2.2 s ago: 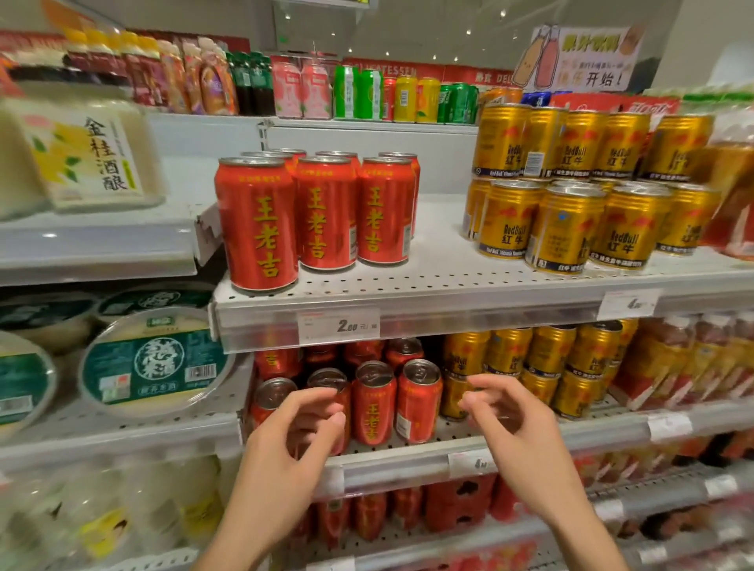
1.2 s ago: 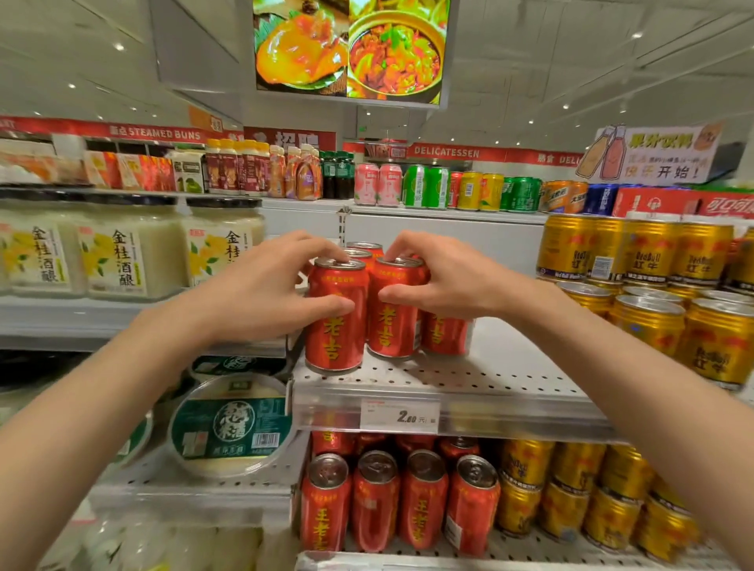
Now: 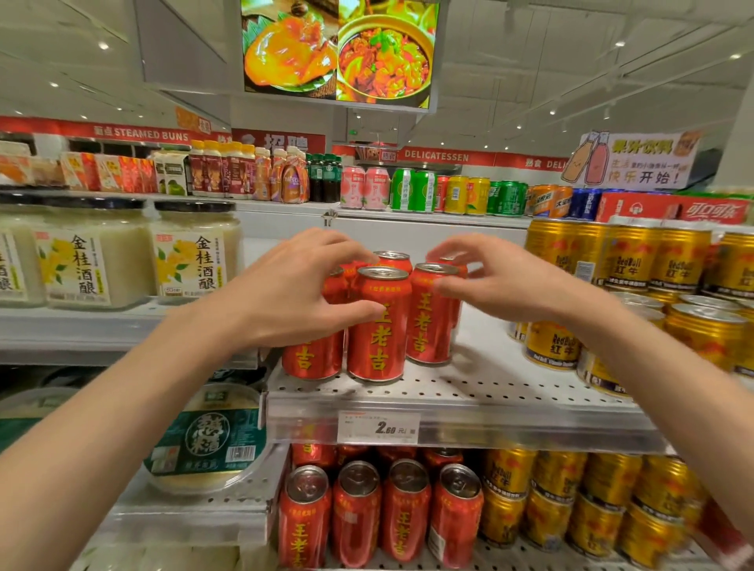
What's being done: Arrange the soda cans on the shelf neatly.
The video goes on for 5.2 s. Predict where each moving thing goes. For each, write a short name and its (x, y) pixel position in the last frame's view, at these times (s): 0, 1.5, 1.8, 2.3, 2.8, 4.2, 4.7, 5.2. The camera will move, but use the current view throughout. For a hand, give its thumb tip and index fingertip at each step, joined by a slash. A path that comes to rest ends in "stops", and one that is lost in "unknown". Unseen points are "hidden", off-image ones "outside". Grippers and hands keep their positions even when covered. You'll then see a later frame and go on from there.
red Wanglaoji can: (432, 313) (442, 328) stops
red Wanglaoji can: (456, 280) (456, 280) (449, 267) (487, 301) (502, 331) stops
left hand: (388, 304)/(380, 261) (464, 294)/(451, 265) (463, 295)/(448, 277) (461, 292)/(447, 271) (464, 295)/(450, 269) (364, 256)/(358, 253) (364, 255)/(360, 258) (360, 252)/(358, 260)
right hand: (430, 279)/(426, 254) (476, 254)/(470, 252) (444, 273)/(452, 258) (477, 276)/(492, 260) (496, 307)/(519, 285) (422, 237)/(423, 242) (382, 262)/(394, 259) (389, 248)/(390, 258)

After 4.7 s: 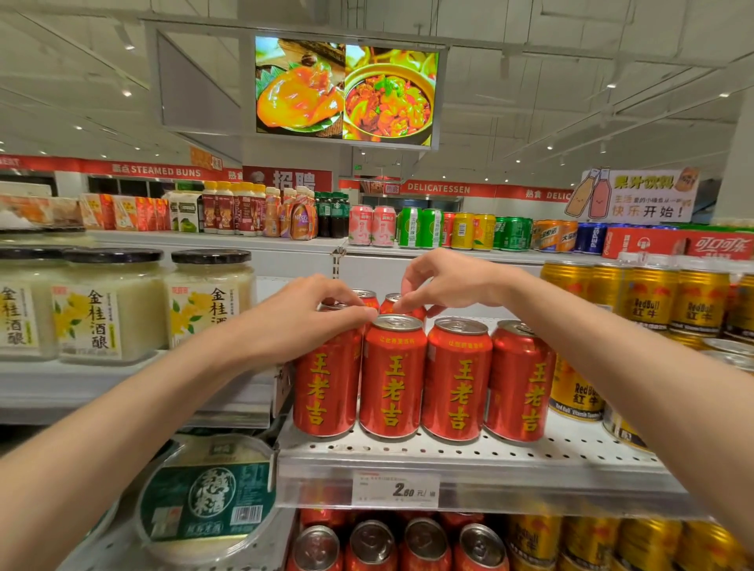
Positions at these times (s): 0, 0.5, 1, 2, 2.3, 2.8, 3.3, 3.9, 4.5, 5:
red Wanglaoji can: (364, 300) (364, 300) (357, 299) (447, 296) (451, 312) (451, 312) (446, 311) stops
left hand: (379, 304)/(373, 306) (375, 302)/(371, 308) (356, 303)/(358, 308) (362, 300)/(361, 305) (367, 301)/(362, 307) (391, 311)/(375, 314) (392, 359)/(371, 303) (410, 379)/(394, 305) (415, 389)/(394, 304) (417, 376)/(393, 307)
right hand: (394, 307)/(407, 303) (402, 294)/(403, 304) (366, 303)/(356, 279) (438, 281)/(441, 267) (445, 311)/(441, 303) (433, 304)/(446, 307) (437, 305)/(442, 305) (460, 327)/(449, 309) (496, 385)/(478, 313) (507, 378)/(505, 298)

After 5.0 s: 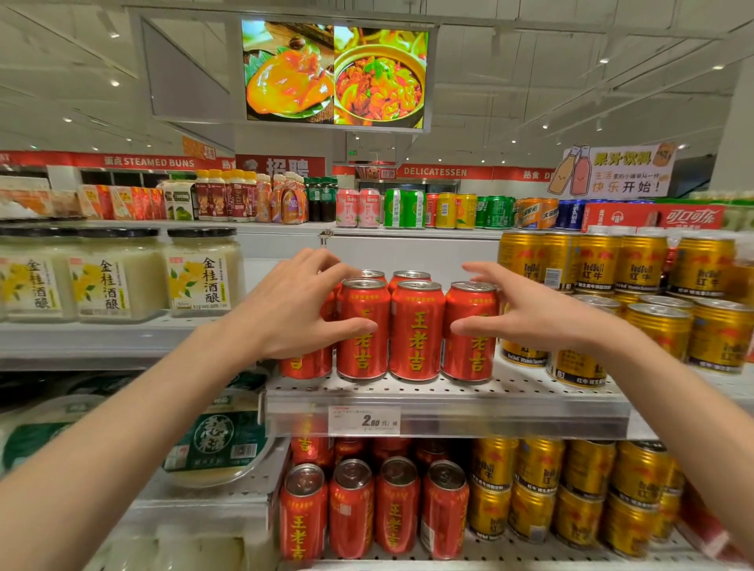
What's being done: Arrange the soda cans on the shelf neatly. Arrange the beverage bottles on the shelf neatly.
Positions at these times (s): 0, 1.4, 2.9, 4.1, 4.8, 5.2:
gold Red Bull can: (581, 351) (581, 351) (581, 346) (631, 338) (645, 319) (574, 267)
gold Red Bull can: (524, 344) (524, 344) (524, 344) (535, 328) (551, 339) (551, 340)
gold Red Bull can: hidden (630, 336) (651, 349) (687, 348) stops
left hand: (374, 323)/(360, 272) outside/(553, 560) (633, 349)/(577, 296) (564, 325)/(522, 281) (566, 340)/(525, 288) (545, 334)/(523, 286)
right hand: (454, 325)/(459, 262) outside (634, 342)/(607, 294) (652, 325)/(663, 306) (673, 301)/(664, 283) (594, 238)/(600, 231)

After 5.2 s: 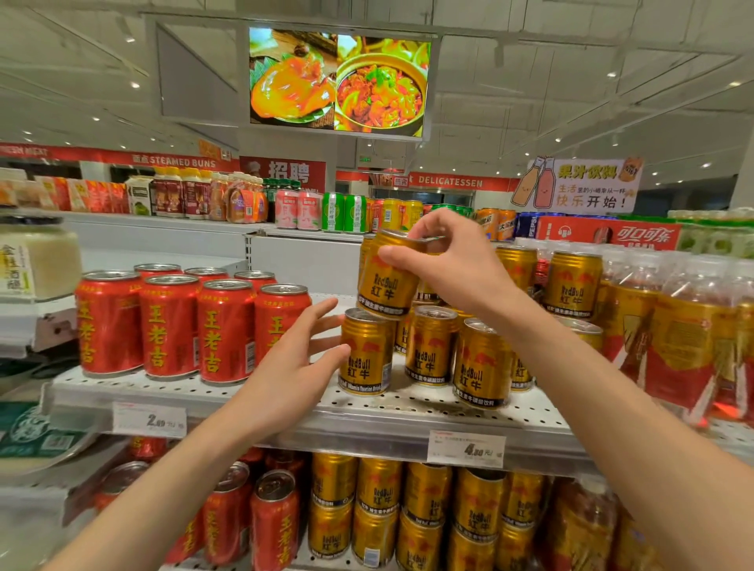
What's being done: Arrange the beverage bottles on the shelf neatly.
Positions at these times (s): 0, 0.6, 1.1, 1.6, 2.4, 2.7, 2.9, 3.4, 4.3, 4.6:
gold Red Bull can: (390, 274) (371, 279) (378, 279) stops
gold Red Bull can: (366, 351) (366, 355) (370, 351) (371, 352) hidden hidden hidden (360, 333) stops
gold Red Bull can: (431, 344) (431, 344) (430, 344) (424, 356) (433, 357) (433, 357) (433, 357) (438, 364) stops
gold Red Bull can: (522, 370) (522, 370) (522, 370) (522, 370) (522, 370) (522, 370) (522, 370) (520, 350) (538, 363) (541, 364)
left hand: (344, 343)/(337, 291) (376, 351)/(337, 280) (379, 350)/(348, 286) (381, 350)/(352, 289) (438, 361)/(434, 317) (438, 355)/(441, 316) (438, 355)/(442, 316) (504, 355)/(493, 313) (519, 356)/(484, 323) (532, 354)/(494, 317)
right hand: (383, 244)/(408, 238) (371, 249)/(387, 227) (417, 338)/(437, 317) (416, 346)/(435, 325) (481, 353)/(472, 323) (482, 350)/(468, 322) (487, 348)/(468, 316) (514, 347)/(520, 321) (540, 354)/(551, 335) (558, 326)/(551, 326)

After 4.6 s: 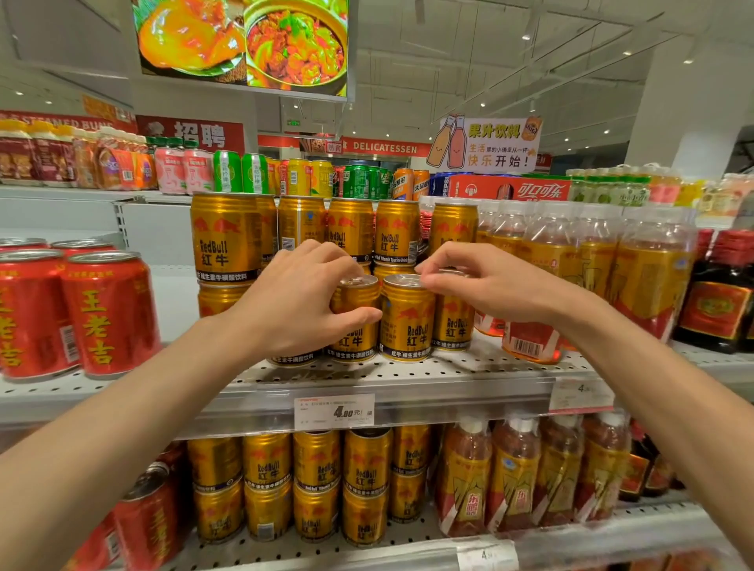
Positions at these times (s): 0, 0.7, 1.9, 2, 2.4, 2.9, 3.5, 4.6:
gold Red Bull can: (219, 301) (219, 301) (233, 321) (233, 320) (235, 316) (236, 318) (236, 321) (231, 316)
gold Red Bull can: (406, 317) (409, 316) (400, 336) (400, 334) (400, 325) (401, 314) stops
gold Red Bull can: (452, 312) (462, 313) (422, 310) (422, 310) (422, 310) (422, 310) (439, 318) (459, 316)
left hand: (390, 307)/(367, 273) (422, 301)/(409, 275) (238, 333)/(201, 292) (255, 340)/(197, 268) (289, 335)/(206, 239) (260, 321)/(204, 239) (262, 321)/(204, 243) outside/(256, 528)
right hand: (422, 276)/(419, 277) (450, 303)/(448, 279) (336, 312)/(342, 269) (332, 319)/(338, 275) (332, 320)/(342, 278) (393, 311)/(393, 271) (432, 323)/(432, 263) (415, 570)/(414, 541)

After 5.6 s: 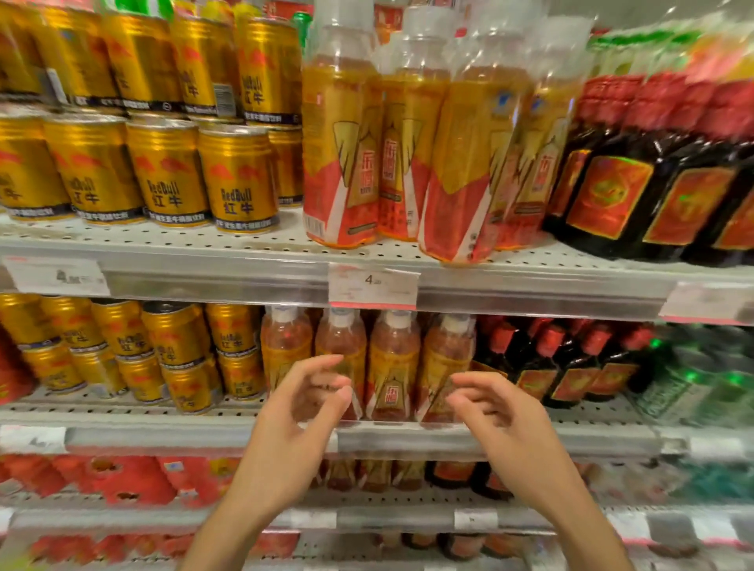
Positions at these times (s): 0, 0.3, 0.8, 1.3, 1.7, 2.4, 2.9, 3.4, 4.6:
Dongpeng energy drink bottle: (409, 141) (409, 141) (409, 141) (409, 141) (409, 141) (411, 139) (407, 134) (405, 131) (407, 112)
Dongpeng energy drink bottle: (474, 147) (474, 147) (474, 147) (469, 162) (470, 160) (470, 149) stops
left hand: (346, 391)/(346, 364) (345, 332)/(349, 299) (389, 105)/outside (354, 96)/outside (357, 102)/outside (355, 99)/outside (354, 99)/outside (345, 98)/outside (357, 108)/outside
right hand: (455, 397)/(450, 382) (485, 341)/(474, 324) (474, 38)/outside (429, 59)/(444, 10) (415, 41)/outside (396, 31)/(403, 17) (406, 25)/(390, 16) (412, 36)/(395, 18) (443, 48)/(446, 6)

